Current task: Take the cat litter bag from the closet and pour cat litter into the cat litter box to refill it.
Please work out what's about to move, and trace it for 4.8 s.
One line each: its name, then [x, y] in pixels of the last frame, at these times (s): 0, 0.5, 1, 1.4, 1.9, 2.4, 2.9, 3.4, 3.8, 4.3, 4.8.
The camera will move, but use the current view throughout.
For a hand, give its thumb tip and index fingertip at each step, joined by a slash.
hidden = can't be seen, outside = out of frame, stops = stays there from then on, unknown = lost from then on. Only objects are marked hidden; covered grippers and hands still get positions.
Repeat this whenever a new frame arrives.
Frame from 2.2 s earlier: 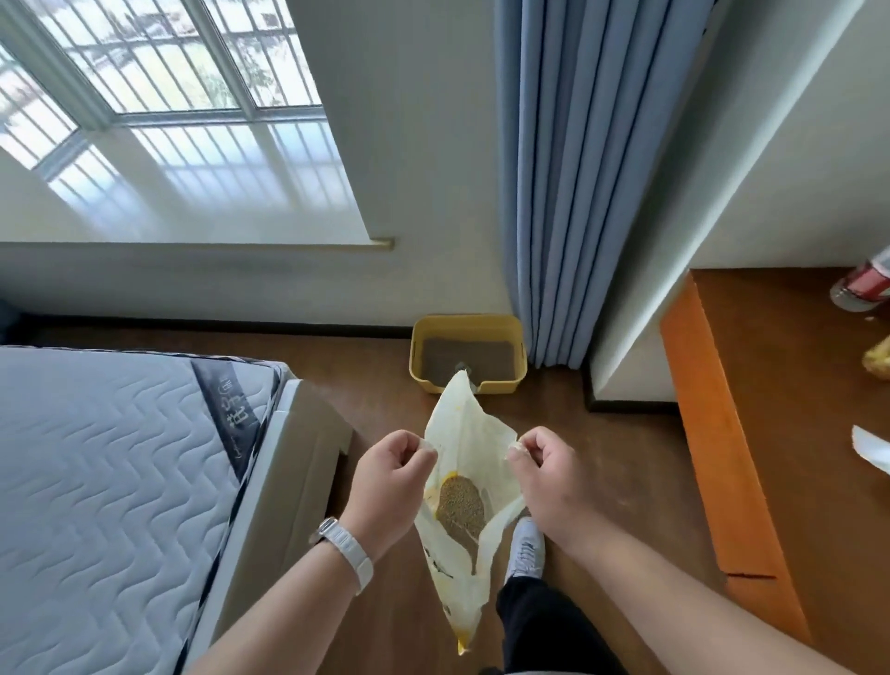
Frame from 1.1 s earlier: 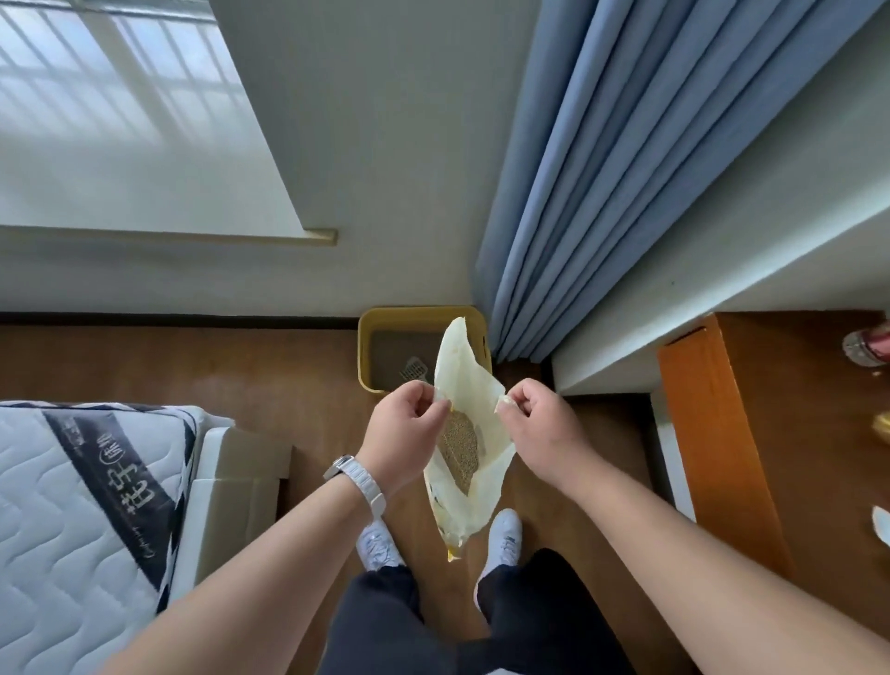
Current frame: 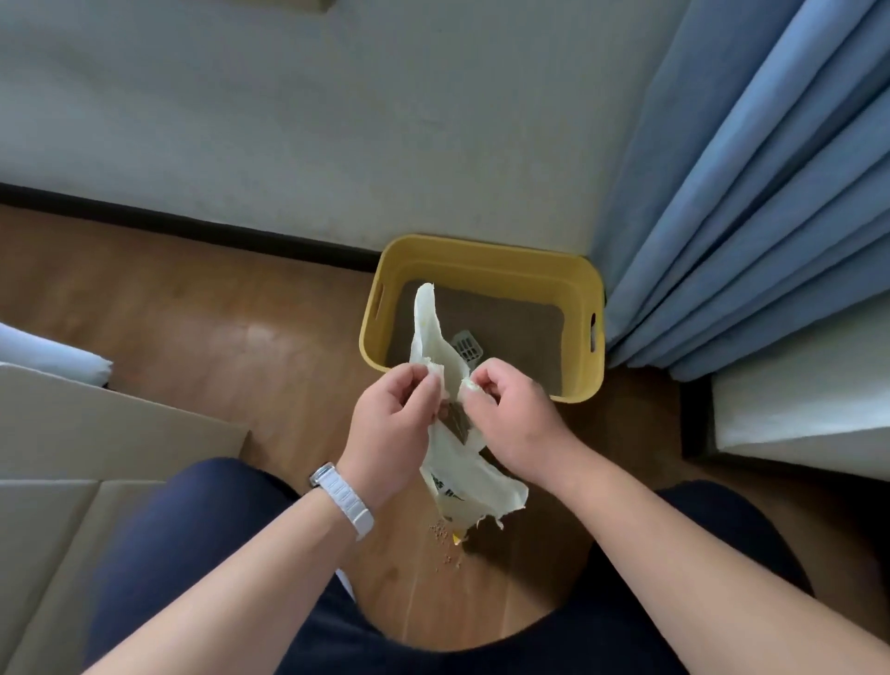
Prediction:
yellow and white cat litter bag: [452, 438] [471, 440] [474, 412] [474, 414] [448, 412] [448, 395] [438, 397] [480, 388] [510, 397] [552, 336] [635, 275]
left hand: [435, 377]/[450, 388] [461, 384]/[458, 394] [476, 366]/[472, 361] [484, 414]/[474, 379] [447, 377]/[449, 376] [455, 446]/[447, 394] [421, 358]/[388, 375] [484, 383]/[487, 343] [528, 400]/[509, 377] [574, 309]/[576, 307] [648, 228]/[649, 222]
right hand: [465, 383]/[465, 399] [501, 437]/[475, 395] [480, 406]/[466, 385] [487, 400]/[478, 405] [453, 454]/[467, 382] [465, 426]/[470, 431] [489, 453]/[501, 442] [487, 404]/[517, 418] [512, 387]/[546, 408] [594, 418]/[591, 362] [674, 334]/[617, 326]

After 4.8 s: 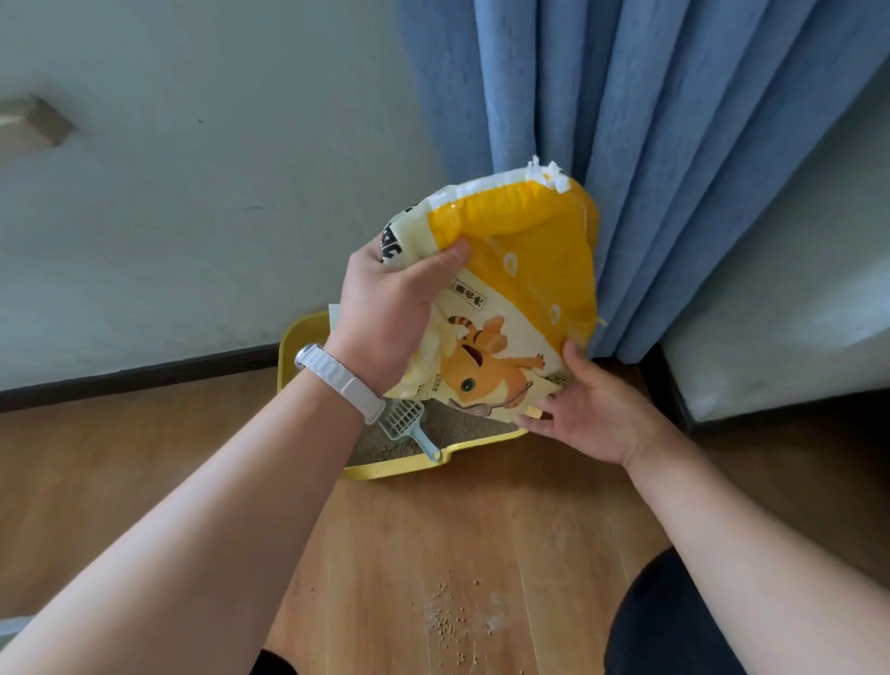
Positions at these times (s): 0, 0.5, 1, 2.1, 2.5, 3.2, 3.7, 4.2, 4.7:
yellow and white cat litter bag: [487, 299] [537, 277] [562, 274] [625, 257] [662, 243] [673, 228] [679, 228] [691, 229] [699, 232]
left hand: [460, 252]/[462, 244] [463, 225]/[449, 211] [480, 231]/[454, 180] [535, 212]/[511, 204] [563, 204]/[539, 198] [560, 194]/[539, 182] [563, 197]/[542, 185] [563, 198]/[545, 185] [567, 208]/[549, 193]
right hand: [555, 346]/[512, 349] [596, 319]/[602, 290] [636, 305]/[657, 276] [718, 270]/[733, 239] [783, 242]/[787, 224] [798, 219]/[803, 197] [811, 217]/[815, 195] [822, 209]/[830, 189] [838, 214]/[845, 195]

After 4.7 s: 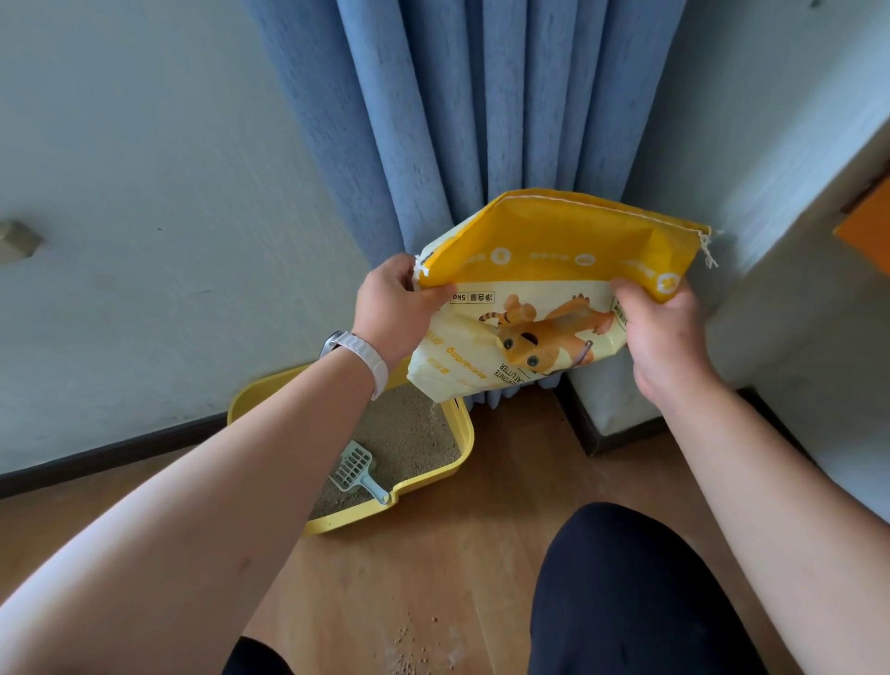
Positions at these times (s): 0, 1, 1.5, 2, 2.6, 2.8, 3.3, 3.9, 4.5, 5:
yellow and white cat litter bag: [540, 292] [491, 257] [481, 246] [488, 282] [501, 309] [499, 332] [499, 399] [512, 413] [515, 401] [554, 423]
left hand: [452, 282]/[439, 272] [408, 243]/[394, 235] [397, 238]/[379, 224] [401, 279]/[379, 276] [418, 278]/[410, 272] [429, 293]/[426, 286] [459, 342]/[471, 336] [441, 358]/[447, 351] [451, 346]/[461, 352] [478, 360]/[475, 338]
right hand: [617, 276]/[618, 264] [563, 235]/[567, 217] [548, 223]/[551, 202] [565, 253]/[564, 240] [571, 307]/[568, 297] [574, 347]/[577, 332] [520, 381]/[531, 327] [595, 362]/[588, 368] [527, 381]/[534, 324] [466, 365]/[471, 362]

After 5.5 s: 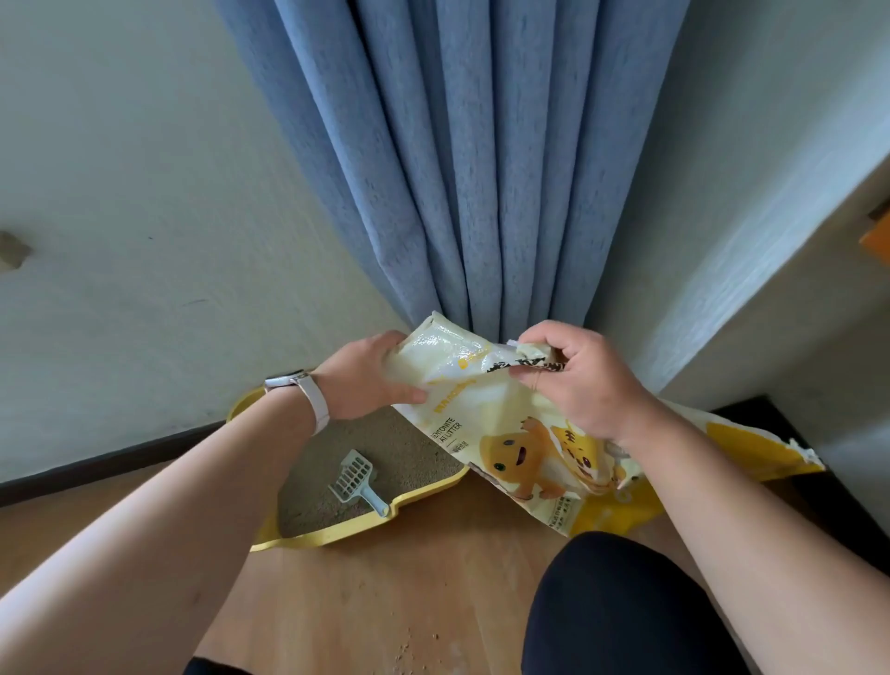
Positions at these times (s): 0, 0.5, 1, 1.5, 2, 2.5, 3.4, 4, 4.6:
yellow and white cat litter bag: [549, 431] [519, 431] [533, 426] [580, 434] [596, 399] [508, 327] outside hidden outside
left hand: [427, 392]/[413, 352] [432, 370]/[418, 380] [456, 380]/[432, 384] [477, 376]/[469, 362] [526, 377]/[533, 380] [406, 327]/[422, 330] unknown
right hand: [506, 372]/[509, 360] [537, 410]/[546, 363] [566, 394]/[570, 369] [605, 394]/[607, 375] [642, 365]/[641, 340] [550, 267]/[559, 242] unknown

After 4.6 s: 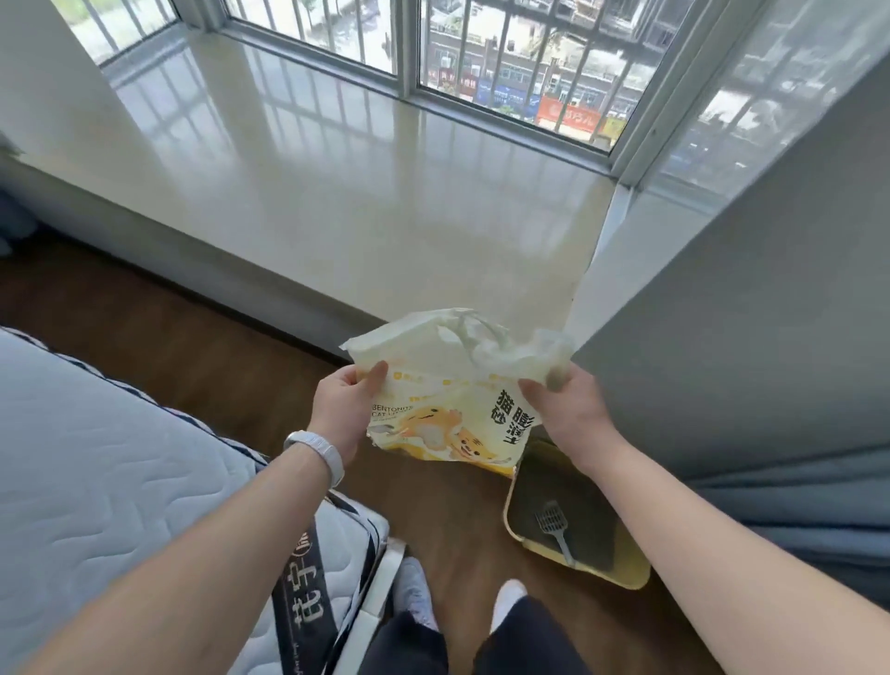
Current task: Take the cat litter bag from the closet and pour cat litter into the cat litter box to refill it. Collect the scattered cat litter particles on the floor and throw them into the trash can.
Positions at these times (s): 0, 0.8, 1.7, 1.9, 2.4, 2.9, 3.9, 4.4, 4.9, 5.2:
yellow and white cat litter bag: [452, 390] [385, 392] [399, 397] [398, 394] [391, 393] [391, 393] [391, 393] [391, 393] hidden hidden
left hand: [386, 363]/[389, 374] [344, 360]/[346, 364] [370, 374]/[366, 375] [371, 380]/[358, 363] [382, 412]/[378, 395] [419, 456]/[414, 435] outside/[596, 652] outside/[557, 659] [510, 663]/[510, 626] [522, 644]/[524, 613]
right hand: [520, 377]/[521, 368] [425, 371]/[422, 365] [429, 393]/[430, 387] [429, 388]/[438, 381] [425, 407]/[434, 390] [465, 459]/[476, 439] outside/[689, 674] outside outside outside/[557, 654]

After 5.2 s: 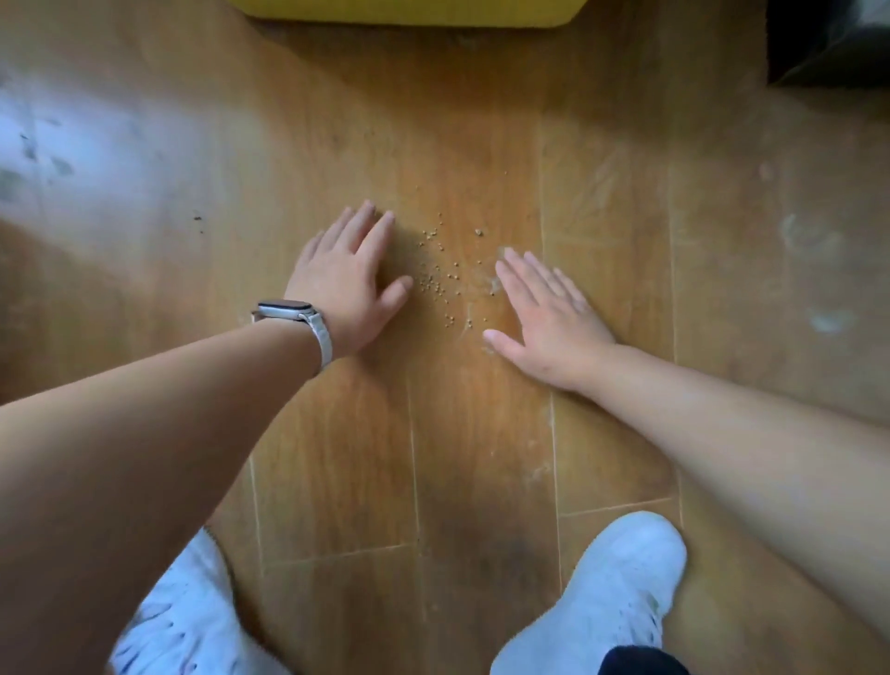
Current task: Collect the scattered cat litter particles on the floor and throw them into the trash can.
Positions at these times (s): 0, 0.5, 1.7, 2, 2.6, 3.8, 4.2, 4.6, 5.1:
small cluster of cat litter granules: [442, 276] [452, 290] [430, 289] [446, 290] [442, 287] hidden [447, 292] stops
left hand: [406, 273]/[388, 206] [440, 261]/[432, 172] [411, 396]/[396, 314] [430, 363]/[425, 283] [428, 351]/[413, 268] [460, 357]/[467, 270] [417, 369]/[405, 287] [448, 368]/[443, 292] [346, 210]/[384, 225]
right hand: [486, 329]/[500, 258] [463, 260]/[483, 193] [440, 373]/[462, 296] [456, 425]/[449, 360] [450, 344]/[479, 273] [457, 286]/[469, 221] [466, 347]/[483, 279] [456, 352]/[467, 288] [441, 318]/[454, 267]

